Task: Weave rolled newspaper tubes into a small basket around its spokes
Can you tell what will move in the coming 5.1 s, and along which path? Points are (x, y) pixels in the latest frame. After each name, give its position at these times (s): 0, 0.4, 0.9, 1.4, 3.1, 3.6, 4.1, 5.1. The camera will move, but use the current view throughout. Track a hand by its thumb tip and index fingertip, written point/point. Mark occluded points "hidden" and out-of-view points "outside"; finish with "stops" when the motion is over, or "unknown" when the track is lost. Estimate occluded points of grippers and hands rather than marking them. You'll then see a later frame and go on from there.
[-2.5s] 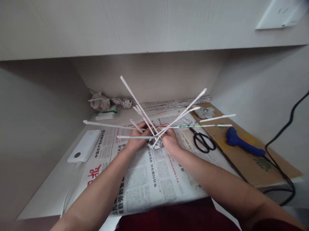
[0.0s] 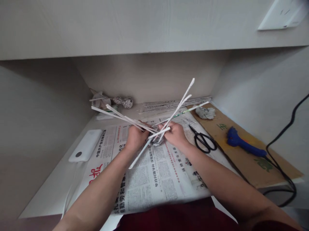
left hand: (149, 129)/(152, 128) (152, 130)/(153, 130) (152, 130)/(153, 131) (152, 130)/(154, 132) (152, 128)/(154, 128) (154, 129)/(156, 129) (155, 131)/(159, 133) (155, 130)/(156, 129)
right hand: (159, 128)/(159, 130) (156, 132)/(157, 141) (157, 131)/(155, 138) (155, 153)/(155, 148) unknown

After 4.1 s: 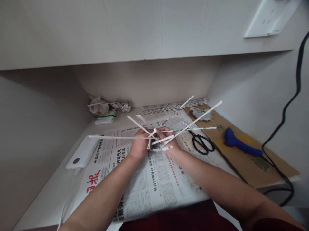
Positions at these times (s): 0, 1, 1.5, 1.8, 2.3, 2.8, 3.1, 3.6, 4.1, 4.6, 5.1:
left hand: (153, 135)/(157, 136) (153, 133)/(154, 133) (154, 133)/(156, 133) (152, 134)/(155, 133) (148, 134)/(150, 132) (151, 135)/(154, 134) (151, 134)/(154, 134) (149, 133)/(152, 132) (149, 134)/(153, 132) (150, 140)/(154, 130) (153, 136)/(152, 134)

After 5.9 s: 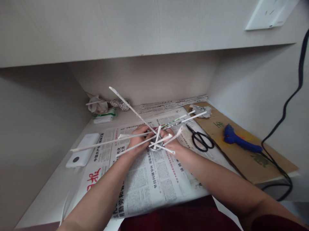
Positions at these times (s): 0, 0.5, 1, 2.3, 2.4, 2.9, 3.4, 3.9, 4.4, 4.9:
woven newspaper basket with spokes: (156, 142) (155, 141) (155, 141) (155, 138) (155, 138) (156, 137) (156, 139) (155, 137) (153, 136) (152, 137)
right hand: (156, 129)/(156, 131) (156, 131)/(156, 132) (156, 131)/(156, 131) (162, 122)/(164, 121) (162, 122)/(165, 121) (166, 117)/(167, 122) (160, 120)/(163, 123) (165, 122)/(165, 126) (157, 128)/(153, 124) (154, 131)/(150, 126)

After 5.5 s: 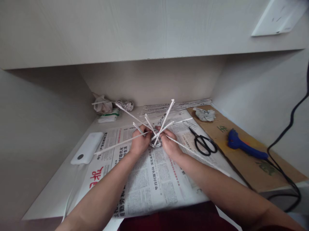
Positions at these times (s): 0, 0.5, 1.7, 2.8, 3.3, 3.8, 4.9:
left hand: (150, 132)/(150, 132) (151, 131)/(152, 130) (149, 130)/(152, 131) (152, 132)/(155, 133) (154, 133)/(156, 133) (151, 133)/(155, 133) (151, 140)/(156, 132)
right hand: (159, 132)/(154, 127) (159, 132)/(154, 128) (162, 133)/(159, 131) (163, 128)/(162, 129) (162, 130)/(162, 131) (162, 134)/(160, 133) (161, 133)/(160, 132)

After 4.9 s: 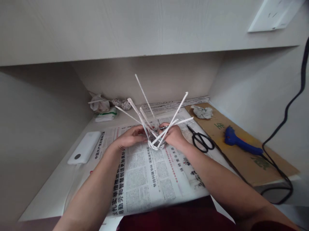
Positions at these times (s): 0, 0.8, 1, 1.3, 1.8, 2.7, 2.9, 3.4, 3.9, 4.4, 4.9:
left hand: (149, 138)/(154, 130) (151, 135)/(153, 131) (152, 135)/(154, 133) (153, 134)/(155, 132) (154, 134)/(157, 132) (150, 130)/(152, 128) (150, 130)/(153, 129) (155, 131)/(156, 131) stops

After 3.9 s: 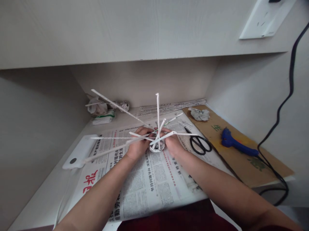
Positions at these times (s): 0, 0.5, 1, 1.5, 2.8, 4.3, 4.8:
right hand: (157, 133)/(157, 131) (157, 133)/(158, 132) (158, 133)/(160, 132) (159, 129)/(159, 133) (158, 141)/(155, 141) (163, 129)/(164, 126) (161, 128)/(163, 132)

